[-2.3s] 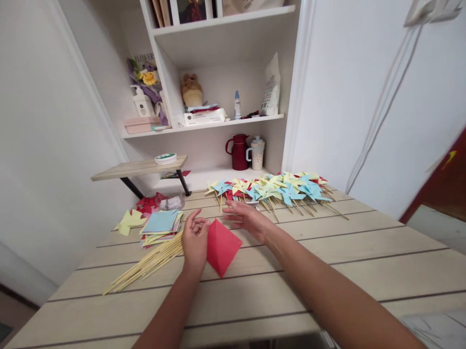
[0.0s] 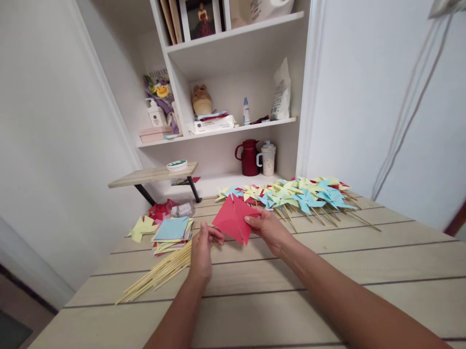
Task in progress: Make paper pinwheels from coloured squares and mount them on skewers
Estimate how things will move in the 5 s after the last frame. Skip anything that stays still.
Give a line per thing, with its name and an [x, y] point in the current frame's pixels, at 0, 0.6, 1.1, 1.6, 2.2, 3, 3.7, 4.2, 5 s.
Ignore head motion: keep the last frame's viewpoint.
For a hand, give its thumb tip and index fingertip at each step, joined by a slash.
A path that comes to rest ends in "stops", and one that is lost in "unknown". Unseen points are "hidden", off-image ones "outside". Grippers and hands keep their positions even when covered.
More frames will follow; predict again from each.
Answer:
red paper square (pinwheel): [234, 220] [235, 221] [234, 219] [248, 219] [226, 221] [219, 225] [221, 225] [225, 225] [225, 221]
left hand: [204, 223]/[220, 237] [225, 228]/[227, 238] [237, 234]/[238, 243] [216, 224]/[233, 226] [224, 226]/[228, 227] [219, 224]/[221, 221] [221, 225]/[226, 220] [226, 227]/[231, 222] [228, 228]/[231, 242]
right hand: [242, 217]/[243, 213] [241, 217]/[242, 213] [241, 216]/[243, 214] [252, 215]/[251, 212] [242, 216]/[238, 211] [240, 226]/[240, 208] [232, 235]/[229, 239] [234, 230]/[235, 235] [234, 232]/[236, 231]

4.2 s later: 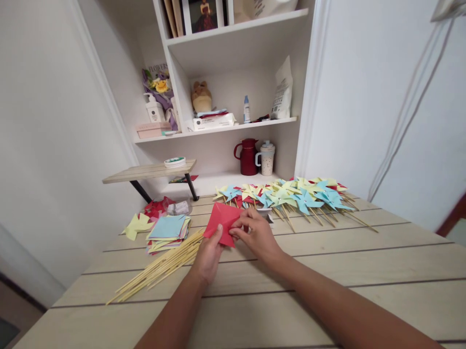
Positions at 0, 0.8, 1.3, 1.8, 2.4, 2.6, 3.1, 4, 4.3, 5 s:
red paper square (pinwheel): [223, 224] [223, 220] [216, 224] [216, 226] [226, 222] [226, 221] [222, 225] [217, 228] [220, 229] [224, 237]
left hand: [223, 225]/[229, 221] [226, 227]/[229, 241] [218, 223]/[220, 223] [218, 223]/[221, 225] [225, 226]/[229, 232] [225, 226]/[229, 232] [219, 225]/[218, 226] [216, 224]/[218, 221] [220, 223]/[224, 219] [227, 233]/[214, 216]
right hand: [232, 229]/[233, 234] [232, 231]/[234, 229] [233, 238]/[226, 228] [229, 237]/[226, 234] [234, 225]/[237, 233] [234, 226]/[237, 233] [234, 229]/[237, 234] [231, 236]/[233, 238] [231, 236]/[236, 238] [234, 227]/[234, 221]

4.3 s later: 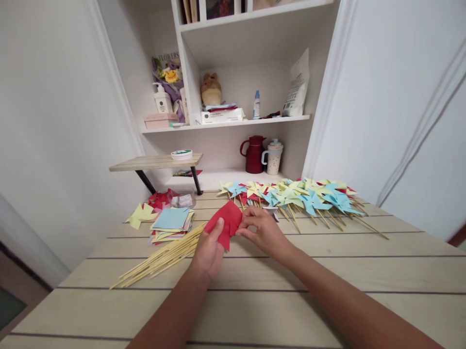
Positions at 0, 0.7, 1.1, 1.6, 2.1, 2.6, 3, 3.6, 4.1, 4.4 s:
red paper square (pinwheel): [225, 223] [229, 232] [240, 238] [240, 230] [216, 213] [223, 214] [226, 215] [227, 220] [227, 223] [236, 232]
left hand: [226, 217]/[230, 214] [232, 228]/[219, 211] [237, 225]/[234, 214] [241, 229]/[241, 222] [213, 215]/[215, 207] [222, 216]/[225, 213] [229, 220]/[232, 217] [236, 226]/[231, 219] [230, 225]/[228, 222] [233, 230]/[238, 227]
right hand: [235, 231]/[241, 234] [239, 222]/[240, 217] [242, 219]/[248, 222] [248, 210]/[248, 206] [238, 228]/[230, 219] [237, 222]/[235, 228] [237, 224]/[237, 228] [237, 226]/[238, 231] [241, 221]/[243, 193] [238, 228]/[234, 212]

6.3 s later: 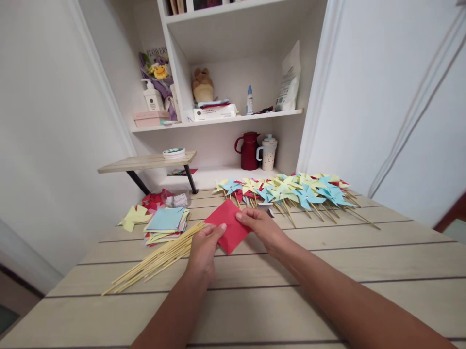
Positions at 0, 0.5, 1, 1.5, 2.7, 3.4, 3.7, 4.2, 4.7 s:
red paper square (pinwheel): [228, 225] [220, 216] [243, 206] [250, 210] [246, 211] [252, 211] [255, 210] [261, 210] [256, 209]
left hand: [230, 225]/[226, 226] [220, 214]/[218, 216] [241, 208]/[240, 208] [251, 213]/[248, 216] [253, 212]/[249, 217] [259, 215]/[254, 219] [262, 216]/[259, 220] [263, 218]/[264, 222] [259, 214]/[257, 216]
right hand: [235, 214]/[237, 222] [254, 216]/[242, 205] [267, 221]/[258, 209] [263, 224]/[255, 226] [263, 217]/[263, 221] [262, 218]/[265, 222] [263, 217]/[268, 222] [263, 217]/[271, 188] [261, 223]/[263, 202]

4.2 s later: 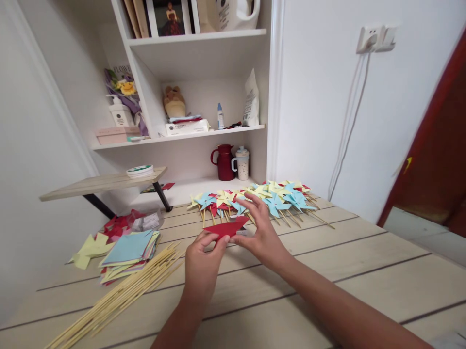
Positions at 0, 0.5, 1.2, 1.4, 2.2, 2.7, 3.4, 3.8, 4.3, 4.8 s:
red paper square (pinwheel): [226, 229] [222, 228] [214, 231] [214, 230] [220, 229] [218, 229] [231, 238] [236, 229] [232, 235] [230, 242]
left hand: [229, 237]/[230, 241] [225, 233]/[223, 235] [214, 232]/[213, 231] [218, 234]/[218, 235] [227, 236]/[225, 236] [218, 234]/[218, 235] [223, 240]/[228, 241] [212, 227]/[208, 217] [231, 237]/[227, 233] [231, 239]/[229, 243]
right hand: [230, 236]/[235, 204] [227, 242]/[229, 220] [227, 244]/[222, 242] [226, 241]/[225, 246] [228, 237]/[231, 243] [230, 233]/[232, 214] [234, 236]/[231, 240] [234, 231]/[232, 228] [233, 234]/[232, 233] [228, 238]/[230, 238]

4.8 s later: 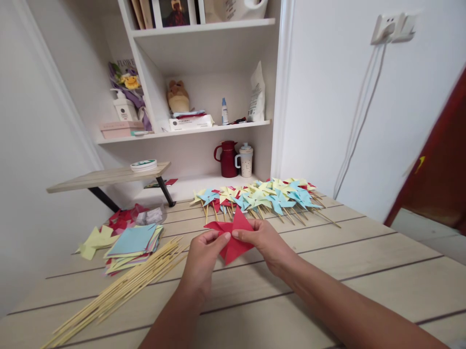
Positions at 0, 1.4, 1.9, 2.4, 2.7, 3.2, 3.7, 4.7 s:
red paper square (pinwheel): [232, 237] [221, 230] [222, 229] [222, 228] [221, 228] [221, 231] [229, 236] [236, 223]
left hand: [234, 234]/[231, 238] [224, 233]/[220, 233] [225, 232]/[223, 234] [225, 231]/[222, 233] [225, 232]/[222, 235] [224, 231]/[225, 233] [227, 237]/[234, 239] [219, 221]/[202, 210]
right hand: [231, 232]/[232, 233] [229, 238]/[230, 243] [232, 233]/[236, 242] [230, 234]/[234, 239] [228, 233]/[233, 240] [228, 235]/[230, 228] [234, 233]/[231, 229] [237, 223]/[237, 224]

